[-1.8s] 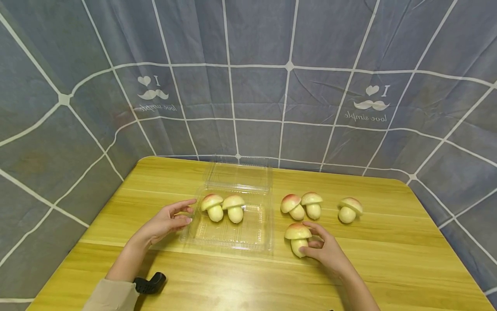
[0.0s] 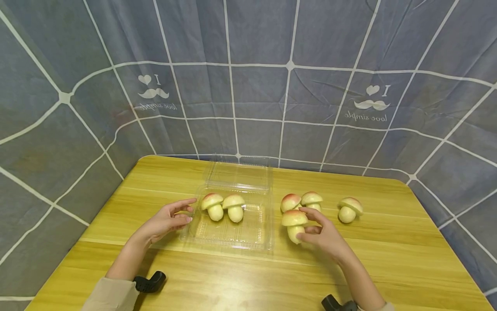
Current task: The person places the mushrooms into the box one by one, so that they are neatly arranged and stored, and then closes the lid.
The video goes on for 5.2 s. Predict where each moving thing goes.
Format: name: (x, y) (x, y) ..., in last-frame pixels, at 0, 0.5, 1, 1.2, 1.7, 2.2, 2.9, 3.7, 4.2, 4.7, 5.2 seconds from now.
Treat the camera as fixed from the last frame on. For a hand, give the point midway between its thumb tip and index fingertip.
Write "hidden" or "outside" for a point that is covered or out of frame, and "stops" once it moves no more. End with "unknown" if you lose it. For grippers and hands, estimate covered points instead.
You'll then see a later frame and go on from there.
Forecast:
yellow toy mushroom with reddish cap: (294, 225) (285, 216) (280, 213) (277, 211) (271, 208) (265, 206) (256, 206) (254, 208) (253, 209) (253, 210) (252, 213)
right hand: (296, 222) (287, 215) (280, 212) (278, 210) (271, 204) (265, 203) (255, 204) (251, 206) (251, 207) (250, 209) (252, 211)

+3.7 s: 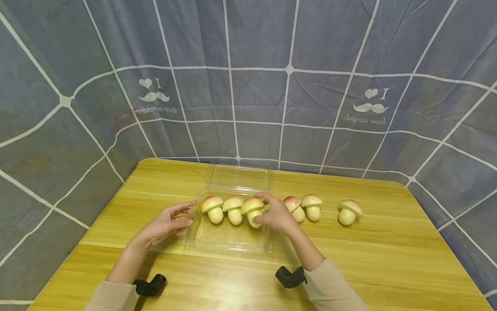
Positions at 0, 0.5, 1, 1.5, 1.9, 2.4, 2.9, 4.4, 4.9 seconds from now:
right hand: (251, 209) (250, 209) (250, 211) (252, 213) (252, 213) (252, 210) (252, 209) (301, 203) (323, 204)

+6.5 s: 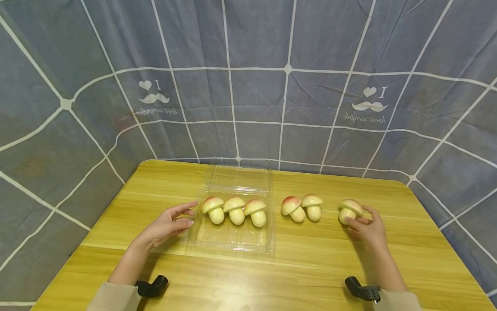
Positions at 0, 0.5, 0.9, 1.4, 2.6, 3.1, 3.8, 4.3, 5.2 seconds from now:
yellow toy mushroom with reddish cap: (349, 211) (348, 209) (348, 209) (348, 209) (345, 209) (344, 209) (341, 209) (335, 208) (320, 208)
right hand: (354, 213) (351, 212) (350, 211) (350, 210) (349, 210) (348, 211) (346, 210) (338, 209) (324, 209)

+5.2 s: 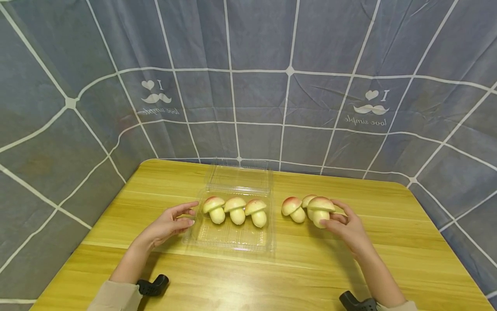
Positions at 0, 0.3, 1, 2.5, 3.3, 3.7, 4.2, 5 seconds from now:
yellow toy mushroom with reddish cap: (321, 210) (314, 209) (299, 208) (267, 214) (257, 216) (252, 217) (244, 219) (236, 221)
right hand: (325, 211) (319, 210) (303, 208) (269, 214) (259, 216) (253, 216) (245, 218) (237, 220)

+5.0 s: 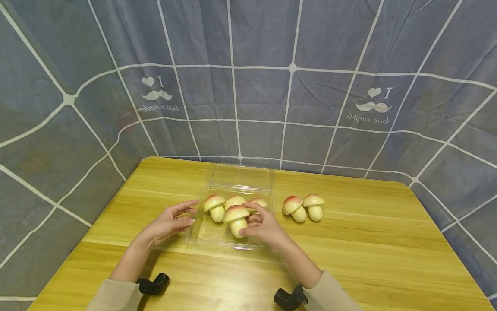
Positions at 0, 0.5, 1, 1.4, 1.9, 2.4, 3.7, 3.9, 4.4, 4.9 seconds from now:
yellow toy mushroom with reddish cap: (237, 219) (233, 221) (226, 223) (223, 223) (218, 223) (213, 225) (208, 226) stops
right hand: (238, 219) (234, 220) (227, 222) (224, 221) (218, 222) (212, 223) (208, 226) stops

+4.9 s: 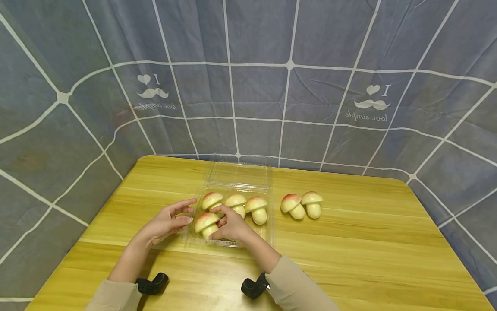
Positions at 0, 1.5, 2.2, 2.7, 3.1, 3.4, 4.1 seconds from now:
right hand: (206, 226) (214, 223) (232, 221) (255, 217) (269, 214) (279, 214) (300, 214)

